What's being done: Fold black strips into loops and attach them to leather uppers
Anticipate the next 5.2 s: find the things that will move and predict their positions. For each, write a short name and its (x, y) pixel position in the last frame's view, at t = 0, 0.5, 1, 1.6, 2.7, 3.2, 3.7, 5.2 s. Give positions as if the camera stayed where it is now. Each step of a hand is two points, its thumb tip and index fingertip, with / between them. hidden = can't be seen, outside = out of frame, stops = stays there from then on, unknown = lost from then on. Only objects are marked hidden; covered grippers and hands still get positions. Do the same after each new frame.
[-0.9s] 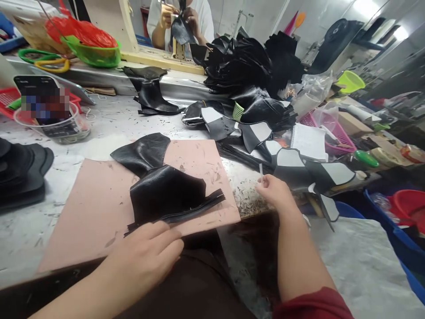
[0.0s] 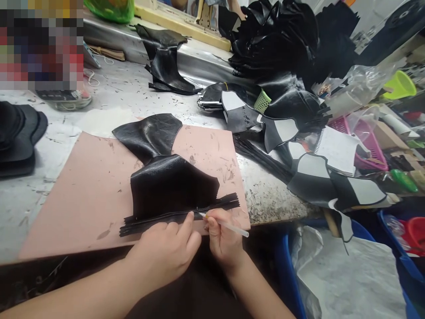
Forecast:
black leather upper: (166, 170) (166, 170) (167, 170) (167, 170) (159, 179) (116, 255) (109, 245) (138, 286)
black zipper strip: (179, 215) (180, 216) (180, 216) (180, 216) (187, 224) (84, 228) hidden (169, 212)
left hand: (182, 239)/(183, 242) (183, 239)/(184, 240) (183, 240)/(184, 241) (183, 238)/(186, 236) (140, 217)/(141, 197) outside/(69, 298) unknown
right hand: (212, 220)/(205, 217) (212, 221)/(205, 219) (212, 222)/(205, 219) (211, 223)/(204, 221) (142, 234)/(127, 246) (251, 240)/(257, 236) (63, 174)/(45, 134) (133, 265)/(113, 262)

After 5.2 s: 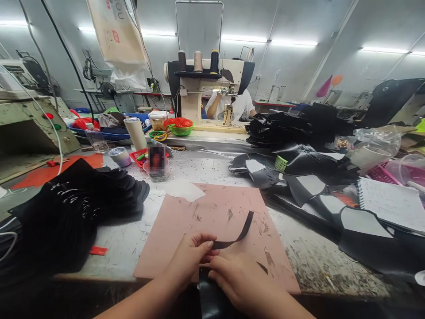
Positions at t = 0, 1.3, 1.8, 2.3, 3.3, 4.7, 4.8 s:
black leather upper: (216, 292) (233, 290) (235, 292) (227, 283) (228, 281) (223, 289) (223, 290)
black zipper strip: (229, 243) (235, 249) (236, 249) (228, 249) (228, 241) (223, 250) (223, 253)
left hand: (219, 243)/(216, 240) (216, 263)/(231, 253) (224, 265)/(231, 253) (219, 252)/(221, 242) (217, 252)/(220, 254) (210, 260)/(218, 266) (213, 261)/(214, 267)
right hand: (213, 275)/(200, 271) (225, 261)/(233, 273) (227, 261)/(233, 272) (235, 257)/(242, 266) (231, 251)/(230, 256) (223, 257)/(225, 261) (226, 260)/(229, 263)

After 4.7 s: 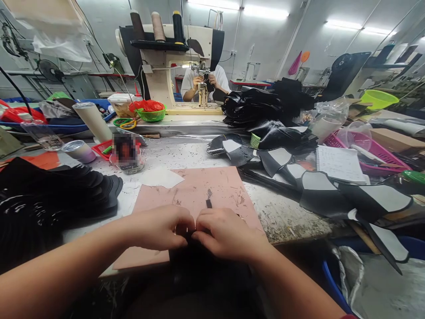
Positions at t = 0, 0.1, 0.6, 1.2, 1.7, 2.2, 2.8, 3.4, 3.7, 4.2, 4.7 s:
black leather upper: (196, 263) (196, 264) (196, 263) (206, 258) (207, 256) (205, 254) (193, 259) (208, 259) stops
black zipper strip: (195, 229) (196, 232) (196, 232) (206, 226) (208, 222) (205, 221) (200, 221) (202, 216) (200, 223) (207, 214) (212, 210)
left hand: (182, 242)/(191, 245) (185, 241)/(188, 247) (183, 238)/(198, 238) (194, 235)/(196, 233) (202, 232)/(196, 231) (200, 229)/(198, 229) (193, 224)/(192, 230) (197, 230)/(192, 235) (197, 231)/(198, 231) (199, 224)/(200, 221) (205, 215)/(203, 216)
right hand: (196, 235)/(198, 239) (198, 238)/(202, 240) (205, 233)/(207, 238) (216, 224)/(214, 228) (217, 223)/(224, 233) (214, 223)/(220, 233) (202, 228)/(201, 238) (206, 225)/(216, 233) (204, 223)/(211, 232) (217, 220)/(223, 229) (215, 221)/(215, 218)

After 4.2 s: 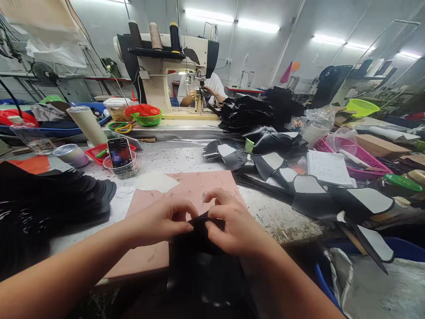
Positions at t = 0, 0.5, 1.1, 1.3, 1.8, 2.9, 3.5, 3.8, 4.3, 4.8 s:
black leather upper: (201, 264) (198, 265) (204, 261) (204, 262) (202, 263) (198, 251) (197, 250) (196, 249) stops
left hand: (193, 229)/(194, 226) (199, 220)/(197, 221) (201, 228)/(199, 229) (200, 228)/(201, 227) (209, 229)/(199, 227) (201, 220)/(200, 223) (205, 221)/(200, 223) (202, 219)/(203, 221) (207, 221)/(201, 223) (205, 219)/(204, 225)
right hand: (210, 224)/(216, 234) (209, 226)/(209, 223) (211, 225)/(218, 234) (210, 224)/(217, 232) (211, 221)/(213, 232) (212, 221)/(221, 227) (212, 225)/(214, 226) (211, 220)/(216, 224) (211, 221)/(215, 225) (212, 223)/(215, 220)

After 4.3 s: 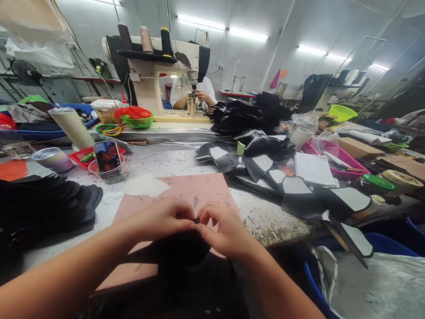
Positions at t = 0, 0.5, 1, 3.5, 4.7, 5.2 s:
black leather upper: (185, 257) (185, 256) (189, 270) (205, 131) stops
black zipper strip: (197, 222) (198, 224) (203, 233) (187, 137) stops
black zipper strip: hidden hidden hidden hidden (262, 187) (251, 192)
left hand: (196, 227)/(191, 229) (195, 225)/(194, 231) (187, 237)/(192, 241) unknown
right hand: (200, 227)/(205, 231) (202, 229)/(205, 226) (201, 236)/(196, 237) (253, 190)/(250, 189) unknown

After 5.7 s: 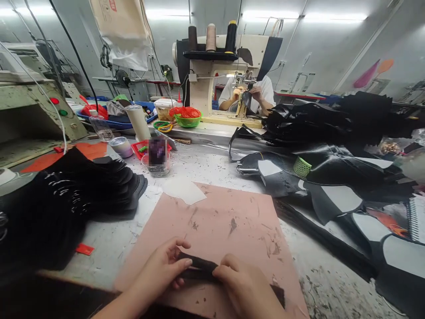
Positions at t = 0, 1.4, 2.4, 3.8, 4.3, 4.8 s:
black zipper strip: (216, 272) hidden (216, 274) (201, 269) (200, 266) (203, 275)
black leather upper: (302, 186) (315, 160) (236, 224) hidden hidden (234, 245)
left hand: (189, 257)/(186, 250) (222, 240)/(221, 220) (206, 212)/(200, 202) (189, 296)/(193, 285) (193, 305)/(192, 287) (198, 318)/(194, 284)
right hand: (228, 277)/(213, 281) (266, 191)/(264, 196) (221, 227)/(218, 227) unknown

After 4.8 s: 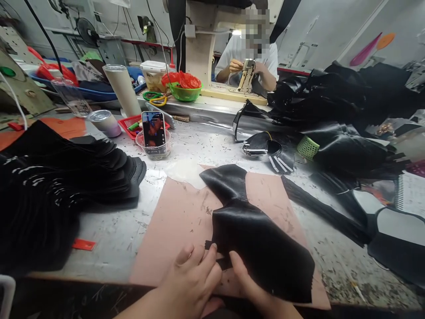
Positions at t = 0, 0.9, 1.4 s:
black zipper strip: (222, 259) (244, 256) (245, 253)
black leather upper: (249, 226) (248, 213) (246, 212)
left hand: (223, 299)/(215, 268) (236, 285)/(228, 248) (241, 296)/(239, 249)
right hand: (229, 254)/(227, 245) (251, 247)/(245, 242) (250, 250)/(244, 244)

